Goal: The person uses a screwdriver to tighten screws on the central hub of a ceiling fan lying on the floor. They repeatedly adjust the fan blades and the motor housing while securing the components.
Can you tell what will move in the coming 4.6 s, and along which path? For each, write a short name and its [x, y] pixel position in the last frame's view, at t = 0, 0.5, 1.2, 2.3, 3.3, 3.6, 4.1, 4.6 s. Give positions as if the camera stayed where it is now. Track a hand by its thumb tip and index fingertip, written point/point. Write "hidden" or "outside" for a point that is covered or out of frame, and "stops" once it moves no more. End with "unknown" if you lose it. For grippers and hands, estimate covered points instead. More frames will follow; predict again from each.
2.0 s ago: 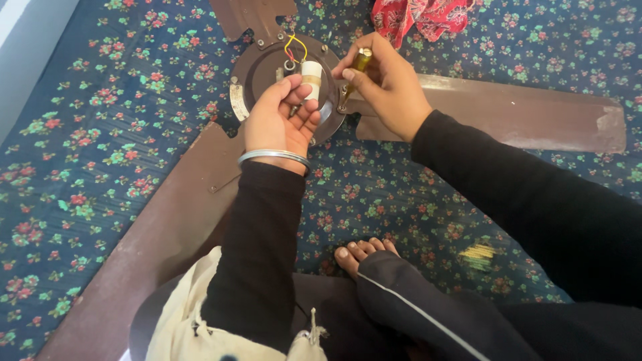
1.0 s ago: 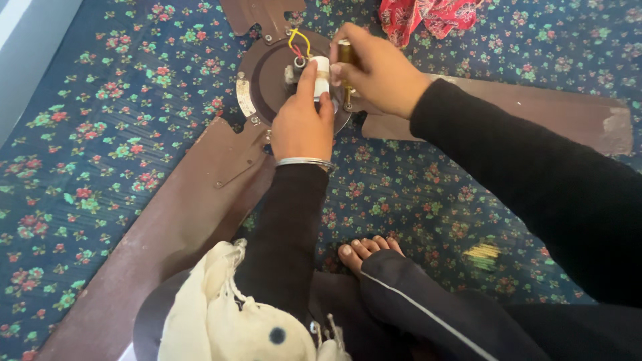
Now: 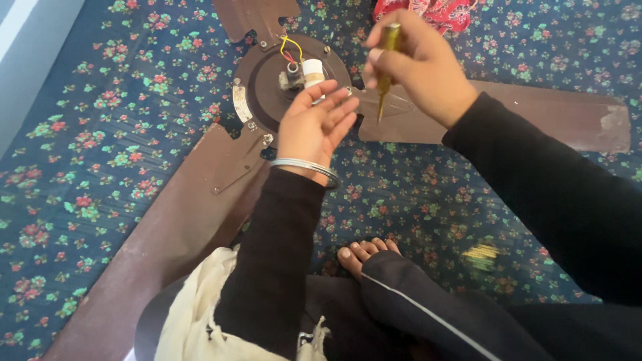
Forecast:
yellow-handled screwdriver: [386, 66] [367, 96] [349, 99] [357, 102] [354, 78] [342, 86] [349, 84] [363, 76]
left hand: [326, 102]/[330, 84] [330, 97]/[329, 69] [301, 85]/[297, 70] [301, 90]/[298, 75] [310, 98]/[305, 84] stops
right hand: [376, 58]/[374, 45] [349, 117]/[341, 93] [345, 111]/[349, 98] [346, 113]/[348, 106] [345, 102]/[352, 94] [333, 106]/[346, 97] [341, 102]/[348, 101] [352, 92]/[356, 93]

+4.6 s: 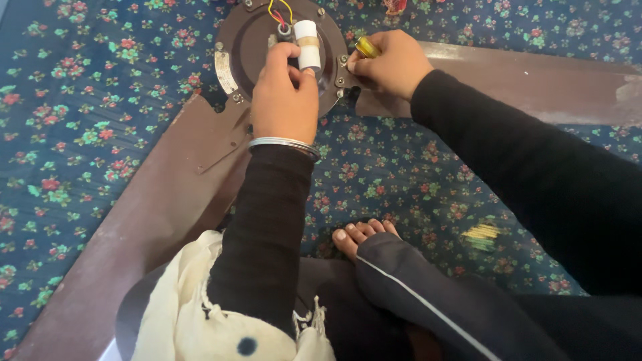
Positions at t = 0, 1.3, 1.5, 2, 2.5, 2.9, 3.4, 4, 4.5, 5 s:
yellow-handled screwdriver: [367, 48] [433, 64] outside hidden hidden outside outside [409, 17] stops
left hand: [309, 73]/[296, 55] [339, 149]/[339, 148] [332, 19]/[342, 19] unknown
right hand: [354, 66]/[359, 68] [440, 60]/[436, 43] outside unknown

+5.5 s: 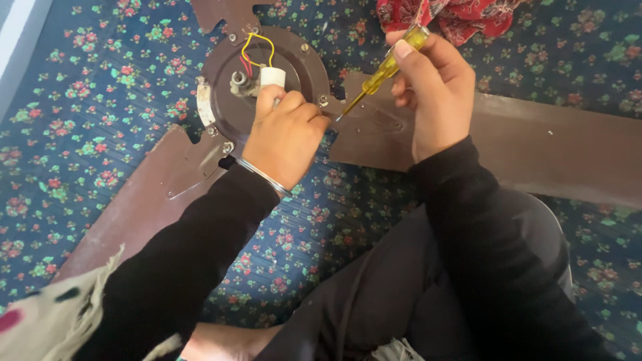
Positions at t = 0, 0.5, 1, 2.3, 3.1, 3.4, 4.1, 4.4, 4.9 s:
yellow-handled screwdriver: [383, 72] [377, 75] [378, 74] [391, 74] [364, 78] [352, 81] [354, 93] stops
left hand: [315, 128]/[320, 127] [313, 125]/[319, 122] [318, 124]/[319, 126] [316, 120]/[310, 120] [316, 113]/[304, 113] [316, 122]/[310, 121] [325, 129]/[323, 126] stops
right hand: [405, 50]/[392, 40] [399, 51]/[387, 42] [396, 52]/[386, 41] [410, 52]/[400, 40] [378, 52]/[372, 47] [361, 57]/[358, 54] [363, 69]/[353, 65] [364, 68]/[356, 63] [365, 67]/[358, 66]

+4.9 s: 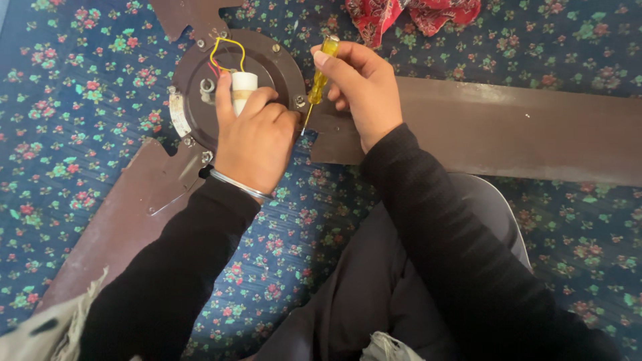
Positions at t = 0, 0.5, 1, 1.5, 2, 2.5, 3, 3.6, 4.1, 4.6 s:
yellow-handled screwdriver: [319, 82] [318, 82] [318, 81] [317, 81] [321, 81] [322, 77] [344, 70] stops
left hand: [291, 125]/[293, 121] [288, 126]/[289, 124] [290, 124]/[284, 121] [294, 127]/[287, 119] [278, 129]/[276, 130] [285, 131]/[274, 130] [299, 127]/[287, 125] [294, 128]/[287, 126] [293, 121]/[284, 122] [286, 130]/[289, 119]
right hand: [322, 57]/[316, 57] [321, 56]/[316, 57] [320, 56]/[317, 56] [319, 59]/[315, 57] [325, 54]/[322, 56] [335, 46]/[323, 43] [366, 37]/[350, 34] [358, 36]/[345, 36] [358, 35]/[346, 33] [355, 38]/[350, 42]

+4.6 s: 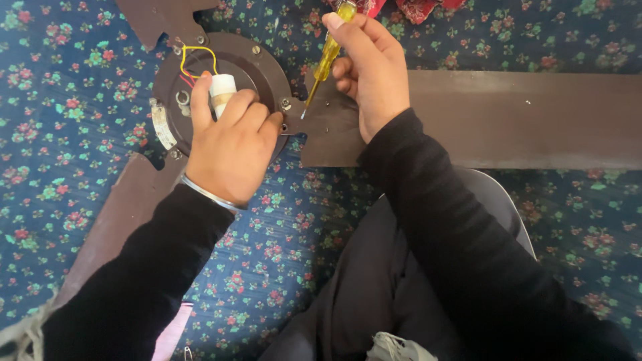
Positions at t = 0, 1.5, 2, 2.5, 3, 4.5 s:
yellow-handled screwdriver: [327, 59] [320, 64] [322, 63] [321, 64] [318, 67] [303, 75]
right hand: [337, 25]/[332, 29] [328, 27]/[324, 34] [328, 26]/[326, 38] [324, 30]/[326, 39] [321, 34]/[330, 48] [311, 52]/[306, 47]

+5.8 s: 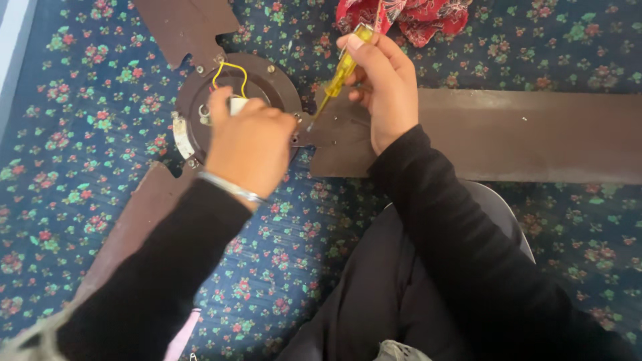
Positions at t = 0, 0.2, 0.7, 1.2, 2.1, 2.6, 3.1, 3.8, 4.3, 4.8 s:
yellow-handled screwdriver: [340, 76] [353, 94] [317, 104] [299, 115] [348, 97] [353, 92] [349, 95] [352, 93] stops
small metal screw: hidden [290, 113] [285, 108] [267, 132] hidden hidden hidden hidden hidden hidden
left hand: [281, 133]/[285, 137] [284, 114]/[287, 111] [281, 104]/[283, 104] [266, 131]/[268, 118] [285, 145]/[276, 144] [280, 143]/[275, 144] [284, 142]/[275, 145] [288, 154]/[297, 138] [286, 153]/[290, 144] [294, 155]/[290, 137]
right hand: [358, 43]/[344, 42] [334, 65]/[334, 71] [287, 118]/[286, 111] [277, 130]/[275, 133] [317, 67]/[322, 91] [320, 61]/[330, 81] [315, 65]/[329, 84] [317, 66]/[330, 80] [323, 59]/[338, 77] [326, 61]/[338, 80]

